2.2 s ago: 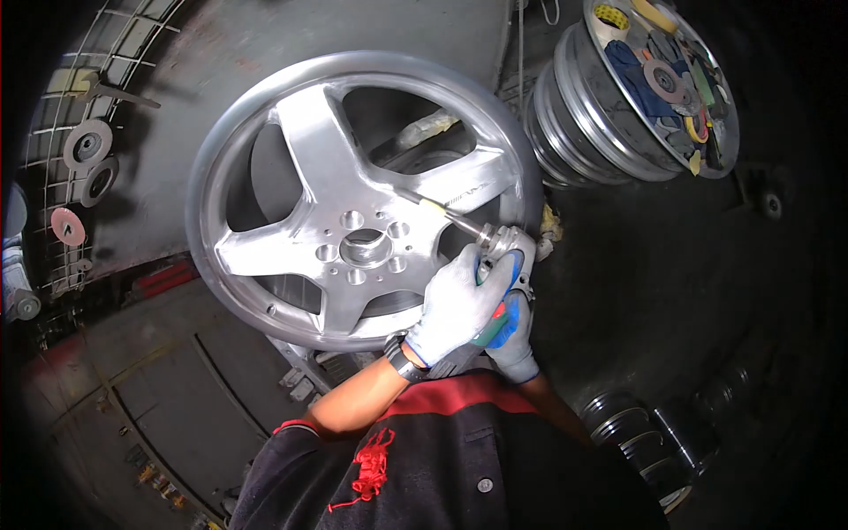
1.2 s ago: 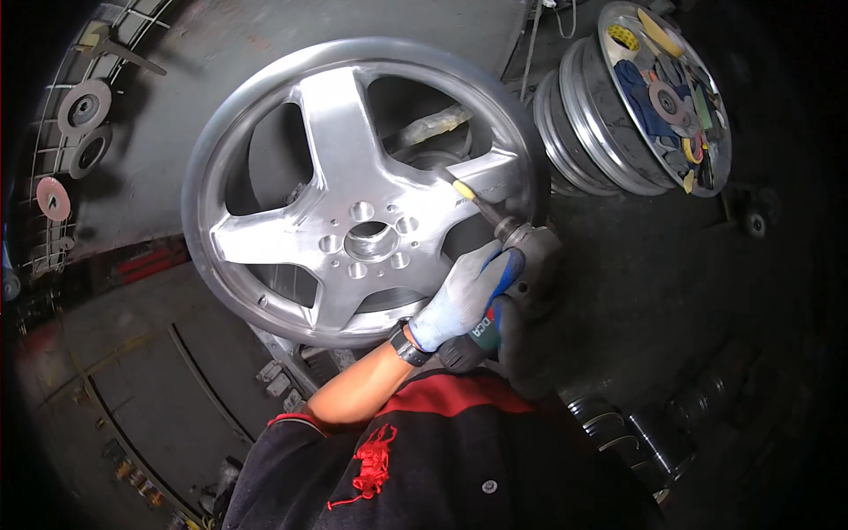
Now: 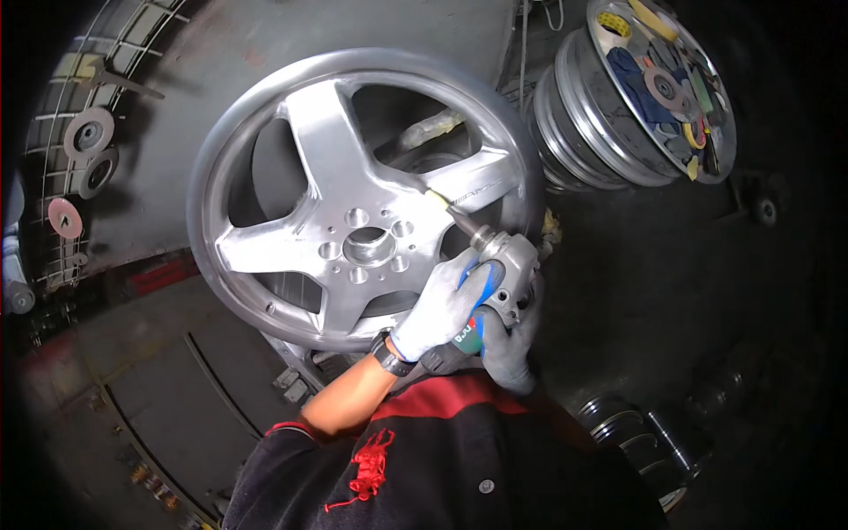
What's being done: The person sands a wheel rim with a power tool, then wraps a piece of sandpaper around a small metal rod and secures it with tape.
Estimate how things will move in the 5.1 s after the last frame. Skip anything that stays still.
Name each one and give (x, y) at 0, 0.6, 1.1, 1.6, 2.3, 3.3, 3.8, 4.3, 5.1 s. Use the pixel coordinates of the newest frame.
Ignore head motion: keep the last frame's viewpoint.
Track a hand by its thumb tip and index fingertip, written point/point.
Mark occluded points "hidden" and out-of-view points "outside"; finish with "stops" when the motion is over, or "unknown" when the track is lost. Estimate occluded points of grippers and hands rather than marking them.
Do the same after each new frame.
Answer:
green and grey angle grinder with rod attachment: (493, 294) (548, 279) (516, 280) (522, 287) (532, 284) (550, 260) (547, 265) (511, 273) (555, 261)
strip of yellow masking tape: (436, 200) (500, 173) (436, 193) (460, 194) (481, 183) (481, 170) (484, 170) (443, 184) (492, 165)
small piece of grey sandpaper: (417, 187) (483, 158) (420, 181) (442, 178) (465, 167) (466, 161) (466, 159) (427, 172) (477, 153)
left hand: (493, 269)/(487, 272) (546, 258)/(552, 239) (494, 257)/(510, 236) (509, 277)/(516, 249) (519, 273)/(526, 248) (528, 265)/(531, 228) (515, 258)/(521, 223) (495, 274)/(496, 233) (528, 262)/(533, 214)
right hand: (469, 311)/(513, 258) (522, 288)/(552, 237) (481, 316)/(511, 242) (484, 324)/(501, 268) (487, 319)/(511, 265) (524, 285)/(539, 212) (508, 287)/(545, 240) (467, 306)/(488, 250) (515, 282)/(564, 233)

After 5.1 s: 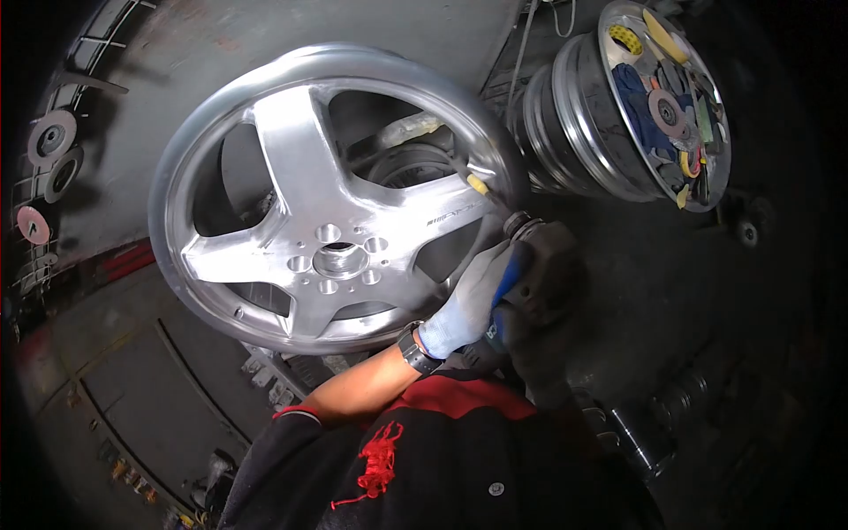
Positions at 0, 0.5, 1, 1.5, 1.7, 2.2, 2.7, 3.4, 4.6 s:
green and grey angle grinder with rod attachment: (533, 291) (476, 311) (494, 308) (476, 309) (493, 308) (497, 310) (508, 313) (474, 327) (504, 316)
strip of yellow masking tape: (477, 184) (409, 208) (442, 200) (416, 206) (429, 206) (443, 202) (465, 201) (415, 222) (483, 199)
small piece of grey sandpaper: (462, 170) (393, 197) (428, 183) (403, 192) (415, 191) (428, 186) (452, 185) (400, 207) hidden
left hand: (504, 290)/(515, 242) (454, 301)/(461, 264) (469, 291)/(484, 260) (441, 284)/(461, 264) (469, 283)/(486, 263) (475, 313)/(483, 274) (497, 320)/(503, 267) (463, 310)/(471, 278) (500, 318)/(511, 270)
right hand: (489, 310)/(545, 261) (437, 338)/(475, 283) (455, 340)/(478, 277) (425, 346)/(466, 280) (450, 339)/(497, 277) (447, 332)/(487, 276) (466, 334)/(497, 278) (433, 348)/(489, 289) (466, 322)/(506, 283)

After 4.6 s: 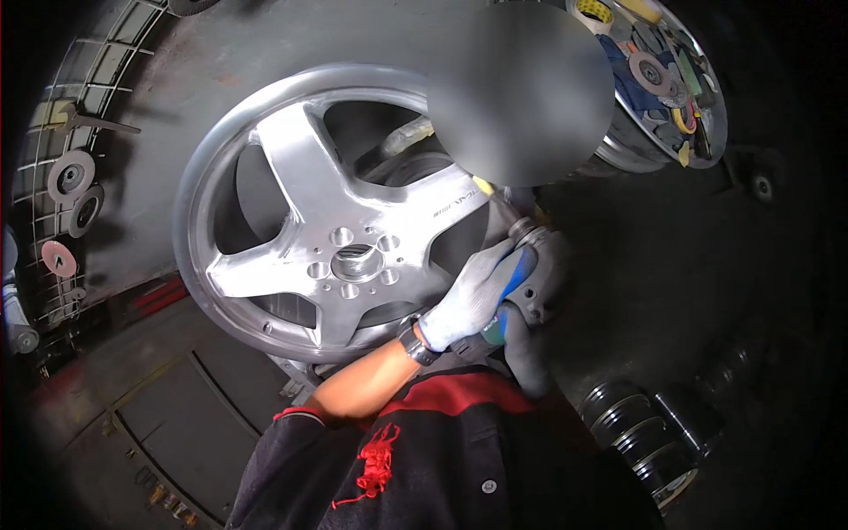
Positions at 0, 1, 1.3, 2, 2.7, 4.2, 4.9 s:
green and grey angle grinder with rod attachment: (522, 297) (585, 323) (616, 346) (741, 311) (681, 375) (648, 332) (638, 327)
strip of yellow masking tape: (484, 185) (660, 228) (719, 364) (790, 316) (698, 317) (673, 244) (667, 240)
small piece of grey sandpaper: hidden hidden (732, 386) (795, 327) (714, 294) (698, 241) (689, 237)
left hand: (515, 296)/(520, 248) (538, 377)/(530, 313) (554, 402)/(574, 339) (531, 344)/(517, 348) (697, 363)/(704, 345) (675, 269)/(660, 261) (667, 258)/(646, 255)
right hand: (486, 309)/(520, 266) (608, 334)/(600, 292) (634, 315)/(629, 302) (756, 300)/(736, 287) (658, 381)/(640, 355) (684, 244)/(673, 239) (675, 244)/(661, 244)

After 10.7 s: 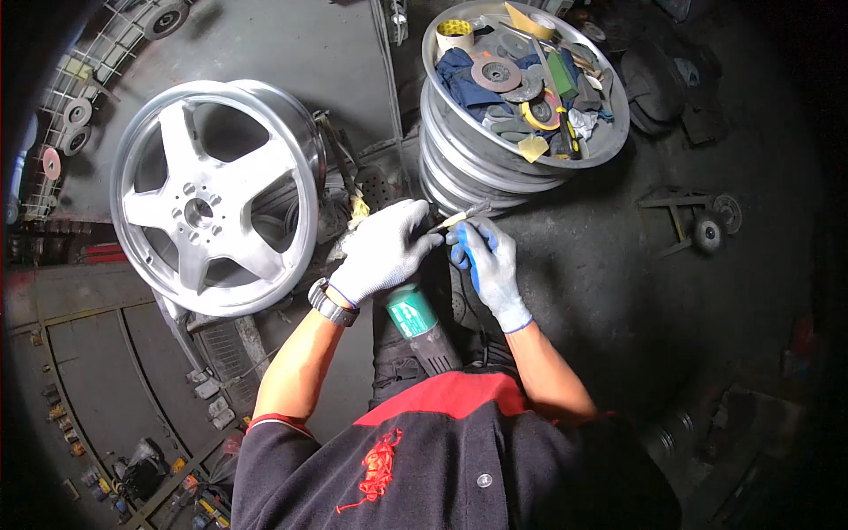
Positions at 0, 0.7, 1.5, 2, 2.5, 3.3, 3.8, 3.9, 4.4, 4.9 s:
strip of yellow masking tape: (453, 220) (454, 220) (467, 259) (460, 218) (453, 226) (450, 216) stops
right hand: (461, 222)/(455, 229) (458, 224)/(455, 226) (482, 297)/(482, 301) (523, 318)/(524, 324) (462, 233)/(453, 230) (453, 259)/(452, 265) (441, 224)/(439, 227) stops

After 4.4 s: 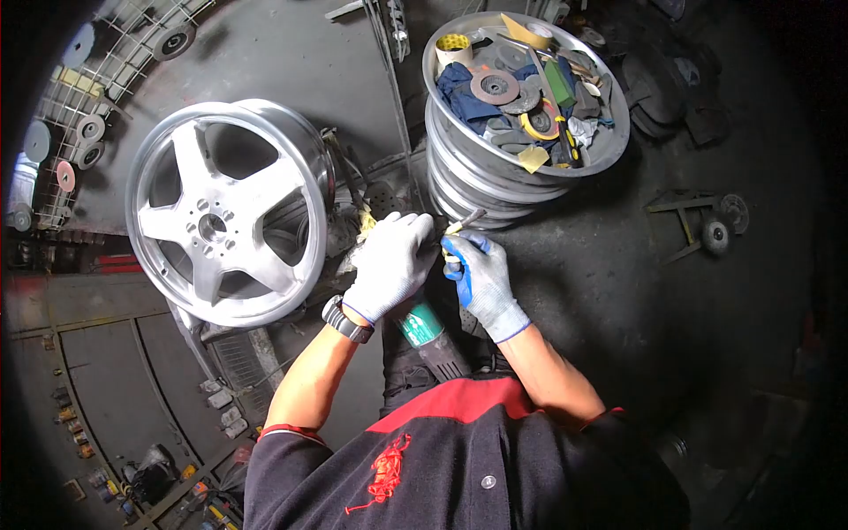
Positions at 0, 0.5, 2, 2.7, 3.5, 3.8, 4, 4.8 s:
strip of yellow masking tape: (452, 233) (450, 233) (457, 240) (457, 245) (501, 294) (514, 264) (469, 244) (593, 254)
small piece of grey sandpaper: (473, 217) (471, 218) (472, 219) (475, 223) (469, 236) (465, 222) (460, 220) hidden
left hand: (434, 246)/(424, 236) (435, 249)/(415, 236) (436, 248)/(415, 236) (446, 250)/(420, 240) (447, 253)/(428, 216) (444, 248)/(439, 230) (444, 248)/(440, 235) (440, 240)/(434, 228)
right hand: (448, 235)/(448, 236) (447, 237)/(442, 239) (467, 256)/(466, 247) (458, 251)/(454, 254) (532, 336)/(532, 339) (540, 301)/(544, 292) (476, 225)/(475, 200) (566, 360)/(562, 354)

